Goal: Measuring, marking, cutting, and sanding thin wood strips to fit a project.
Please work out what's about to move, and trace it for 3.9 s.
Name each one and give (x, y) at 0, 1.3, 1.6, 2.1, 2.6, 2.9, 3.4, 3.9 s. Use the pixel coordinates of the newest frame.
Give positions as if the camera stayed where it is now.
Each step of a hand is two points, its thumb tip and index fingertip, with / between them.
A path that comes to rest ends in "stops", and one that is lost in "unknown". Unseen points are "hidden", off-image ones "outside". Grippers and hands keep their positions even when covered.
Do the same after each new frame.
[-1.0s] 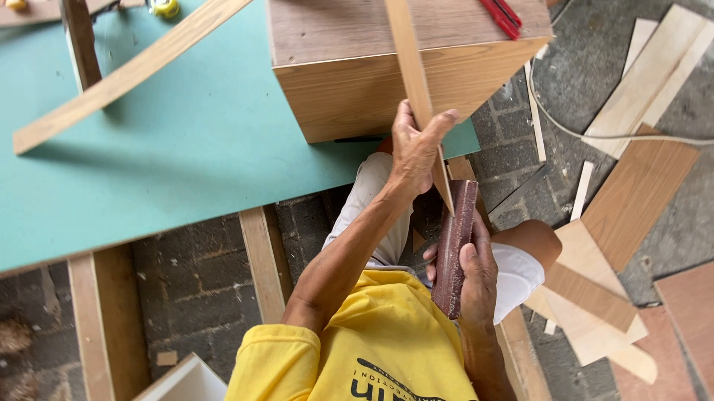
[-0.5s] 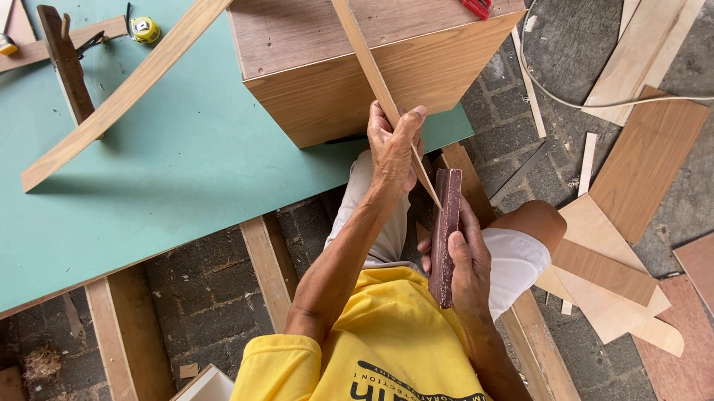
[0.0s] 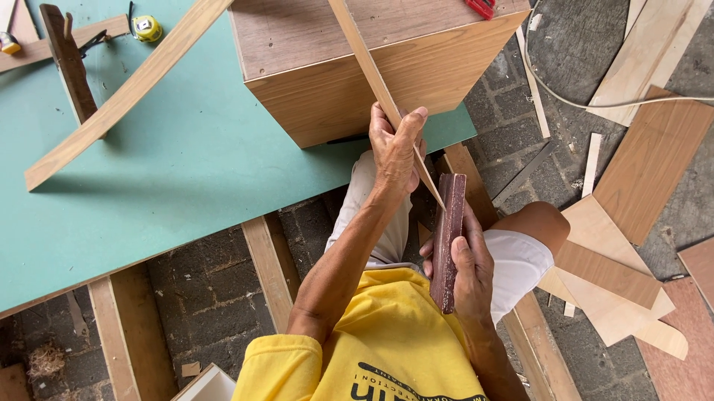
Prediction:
thin wood strip with mitered tip: (379, 89) (387, 93) (385, 93) (385, 91) (382, 90) (358, 71) (347, 71) (345, 81)
maroon sanding block: (447, 243) (455, 221) (454, 213) (451, 223) (462, 206) (473, 222) (460, 225) (447, 233)
left hand: (425, 107)/(402, 110) (432, 107)/(407, 115) (430, 108)/(407, 113) (428, 108)/(407, 110) (419, 102)/(400, 106) (372, 84)/(381, 83) (344, 89)/(369, 84) (345, 97)/(368, 91)
right hand: (459, 233)/(461, 193) (470, 215)/(471, 177) (470, 206)/(471, 169) (466, 218)/(464, 181) (476, 200)/(480, 159) (488, 222)/(490, 180) (469, 223)/(471, 181) (453, 231)/(457, 188)

